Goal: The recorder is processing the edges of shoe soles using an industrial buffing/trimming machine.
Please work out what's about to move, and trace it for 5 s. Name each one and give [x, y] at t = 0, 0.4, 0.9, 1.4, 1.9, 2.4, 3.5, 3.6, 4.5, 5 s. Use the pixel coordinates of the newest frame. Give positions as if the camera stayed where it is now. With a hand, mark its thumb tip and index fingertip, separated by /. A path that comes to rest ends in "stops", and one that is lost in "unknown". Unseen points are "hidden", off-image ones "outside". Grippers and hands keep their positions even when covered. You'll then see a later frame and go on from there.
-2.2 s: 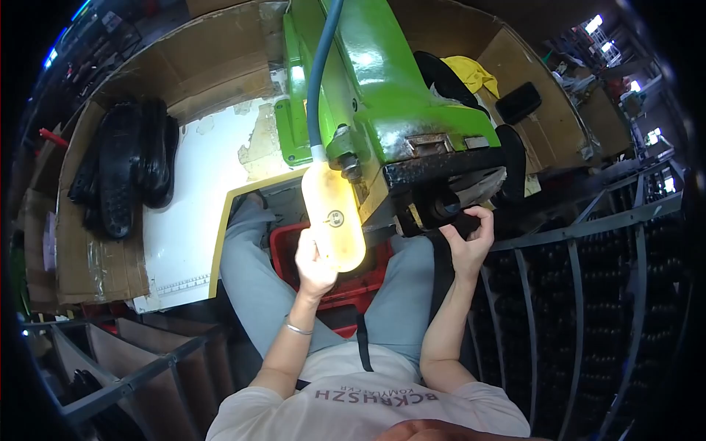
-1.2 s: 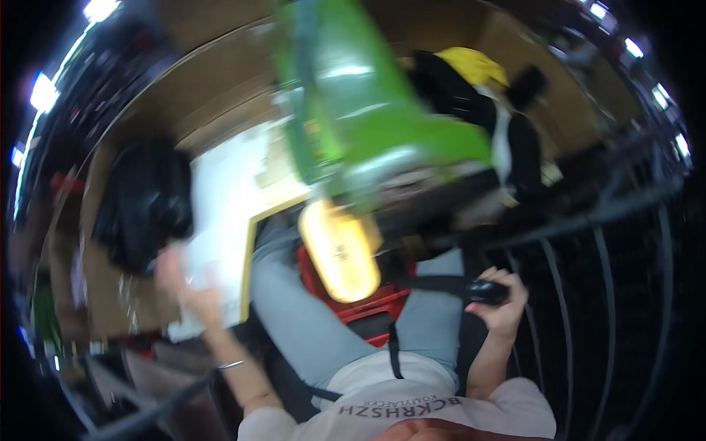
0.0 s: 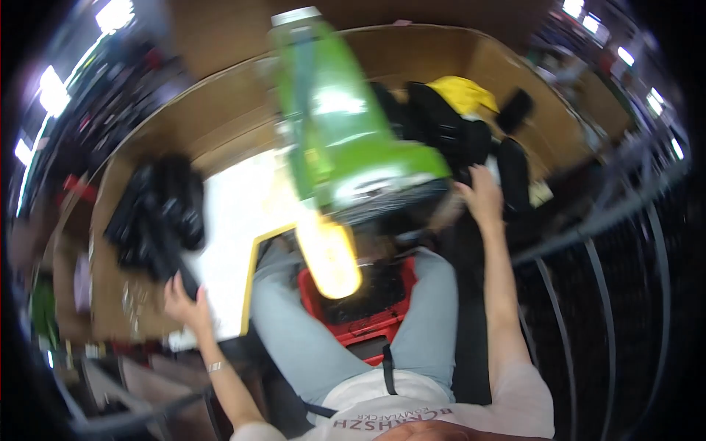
black shoe sole: [165, 251] [152, 278] [325, 311] [386, 272] [331, 288] [373, 270] [380, 270] [379, 270] [394, 265] [344, 286]
left hand: [199, 291]/[177, 275] [172, 317]/[167, 320] [311, 339]/[297, 329] [353, 295]/[339, 283] [296, 314]/[288, 304] [367, 287]/[359, 278] [371, 286]/[362, 274] [373, 285]/[364, 274] [356, 287]/[341, 267] [304, 308]/[289, 300]
right hand: [461, 187]/[474, 169] [477, 193]/[487, 178] [403, 286]/[405, 247] [440, 251]/[471, 215] [383, 278]/[416, 237] [378, 281]/[407, 249] [378, 276]/[399, 251] [379, 276]/[400, 251] [435, 256]/[458, 233] [381, 280]/[409, 248]

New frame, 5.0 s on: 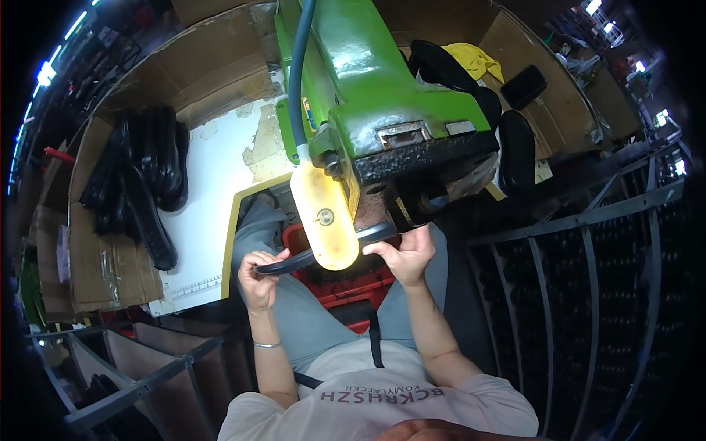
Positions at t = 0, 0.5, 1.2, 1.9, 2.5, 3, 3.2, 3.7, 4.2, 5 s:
black shoe sole: [325, 250] [364, 234] [389, 225] [300, 262] [391, 234] [384, 229] [328, 245] [316, 278] [355, 246] [367, 261]
left hand: [282, 273]/[267, 264] [356, 242]/[342, 221] [341, 253]/[319, 232] [271, 295]/[252, 280] [361, 262]/[347, 234] [343, 254]/[326, 233] [300, 274]/[282, 253] [269, 310]/[259, 311] [294, 286]/[269, 270] [301, 310]/[296, 306]
right hand: [365, 244]/[397, 210] [359, 238]/[374, 212] [439, 212]/[464, 198] [365, 240]/[371, 224] [459, 228]/[472, 191] [441, 210]/[481, 173] [390, 229]/[427, 184] [359, 265]/[387, 209] [393, 238]/[425, 189] [364, 277]/[397, 228]

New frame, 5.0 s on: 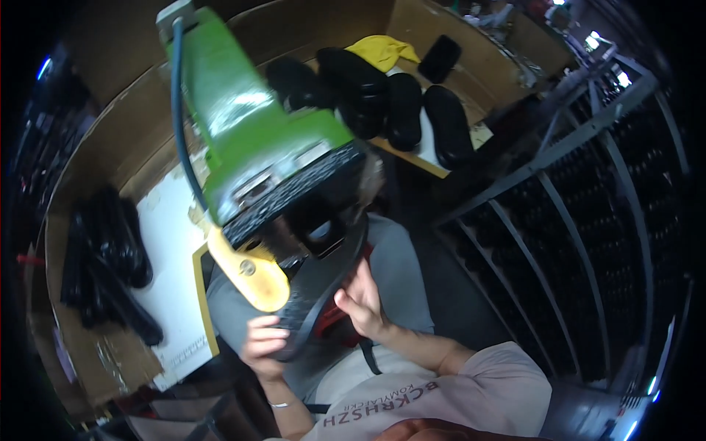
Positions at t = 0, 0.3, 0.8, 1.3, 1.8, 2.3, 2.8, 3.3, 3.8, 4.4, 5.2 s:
black shoe sole: [320, 287] [412, 177] [407, 107] hidden hidden hidden [399, 91] stops
black shoe sole: [124, 302] [124, 302] [120, 288] [199, 323] [315, 262] [269, 284] [318, 258] [327, 251] [346, 240] [340, 243] [275, 289]
left hand: [288, 343]/[281, 341] [284, 311]/[279, 313] [166, 310]/[144, 310] [228, 371]/[215, 362] [302, 293]/[276, 281] [256, 316]/[236, 304] [306, 271]/[295, 263] [335, 256]/[320, 250] [345, 254]/[322, 245] [342, 251]/[309, 237] [250, 316]/[228, 309]
right hand: [333, 297]/[353, 240] [416, 222]/[429, 184] [425, 124]/[427, 111] [356, 242]/[355, 222] [380, 217]/[394, 178] [334, 247]/[353, 208] [316, 266]/[331, 234] [342, 238]/[345, 219] [379, 223]/[389, 203] [368, 223]/[372, 204] [344, 255]/[362, 214]

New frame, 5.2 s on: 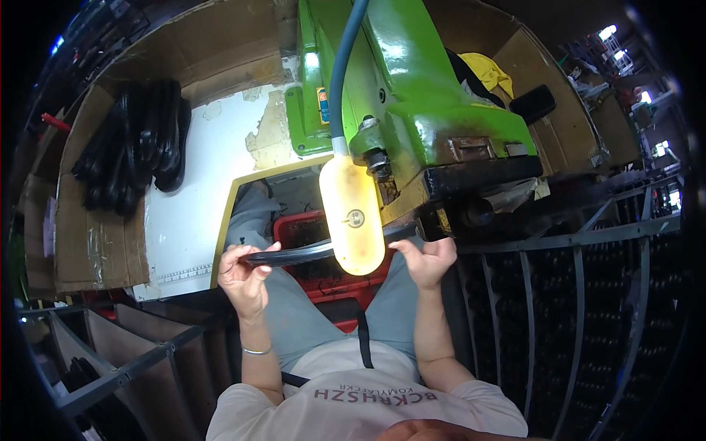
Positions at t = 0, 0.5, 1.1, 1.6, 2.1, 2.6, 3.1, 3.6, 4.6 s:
black shoe sole: [328, 249] [363, 235] [339, 241] [415, 224] [362, 235] [324, 238] [371, 234] [399, 230] [470, 223]
left hand: [270, 266]/[250, 250] [331, 250]/[305, 239] [305, 258]/[273, 247] [381, 240]/[345, 226] [323, 250]/[294, 235] [278, 258]/[267, 245] [366, 243]/[346, 228] [328, 253]/[323, 231] [278, 248]/[274, 242]
right hand: [389, 242]/[422, 211] [428, 231]/[466, 211] [404, 233]/[439, 205] [474, 218]/[503, 199] [429, 223]/[461, 197] [368, 237]/[393, 214] [379, 228]/[384, 212] [445, 221]/[472, 211] [480, 263]/[497, 234]

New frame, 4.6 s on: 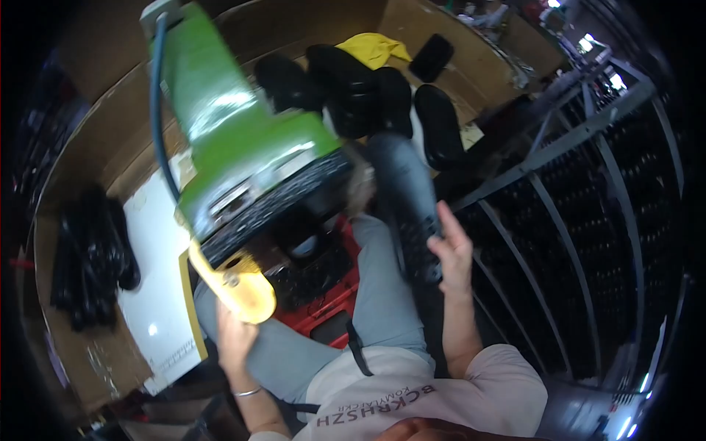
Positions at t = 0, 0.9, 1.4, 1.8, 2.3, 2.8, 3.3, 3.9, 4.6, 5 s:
black shoe sole: [406, 204] hidden hidden hidden [437, 118] stops
black shoe sole: [101, 237] [82, 249] [89, 336] [274, 312] [305, 263] [260, 284] [319, 250] [327, 245] [319, 249] [304, 259]
left hand: [240, 301]/[235, 296] [118, 247]/[103, 249] [137, 392]/[126, 384] [246, 360]/[244, 339] [279, 290]/[252, 283] [258, 298]/[239, 286] [318, 264]/[302, 257] [302, 271]/[285, 262] [288, 279]/[265, 277] [279, 281]/[251, 285]
right hand: [432, 239]/[439, 203] [462, 163]/[469, 152] [365, 240]/[363, 229] [340, 254]/[338, 217] [358, 222]/[378, 180] [291, 269]/[316, 227] [323, 252]/[320, 232] [388, 212]/[409, 184] [386, 223]/[409, 188] [373, 222]/[395, 187]

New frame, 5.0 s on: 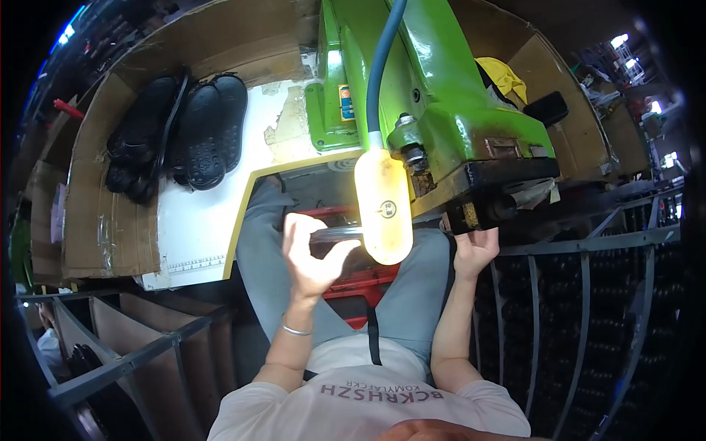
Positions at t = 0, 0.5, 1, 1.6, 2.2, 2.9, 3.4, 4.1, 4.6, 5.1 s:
black shoe sole: [397, 227] [342, 234] [397, 229] [382, 235] [450, 261] [535, 162] [544, 162] stops
black shoe sole: [202, 136] [202, 136] [202, 136] [202, 136] [202, 136] [239, 263] [393, 233] [326, 234] [388, 228] [390, 231]
left hand: [350, 239]/[324, 230] [302, 252]/[289, 245] [386, 238]/[368, 222] [313, 253]/[299, 226] [283, 228]/[266, 199] [242, 289]/[226, 273] [354, 257]/[341, 236] [294, 258]/[281, 241] [375, 239]/[364, 225] [360, 244]/[349, 228]
right hand: [449, 226]/[479, 205] [391, 231]/[407, 209] [391, 226]/[393, 210] [421, 230]/[451, 208] [455, 263]/[464, 232] [517, 195]/[528, 184] [454, 222]/[478, 193] [373, 236]/[416, 211] [381, 233]/[396, 215] [438, 224]/[456, 210]

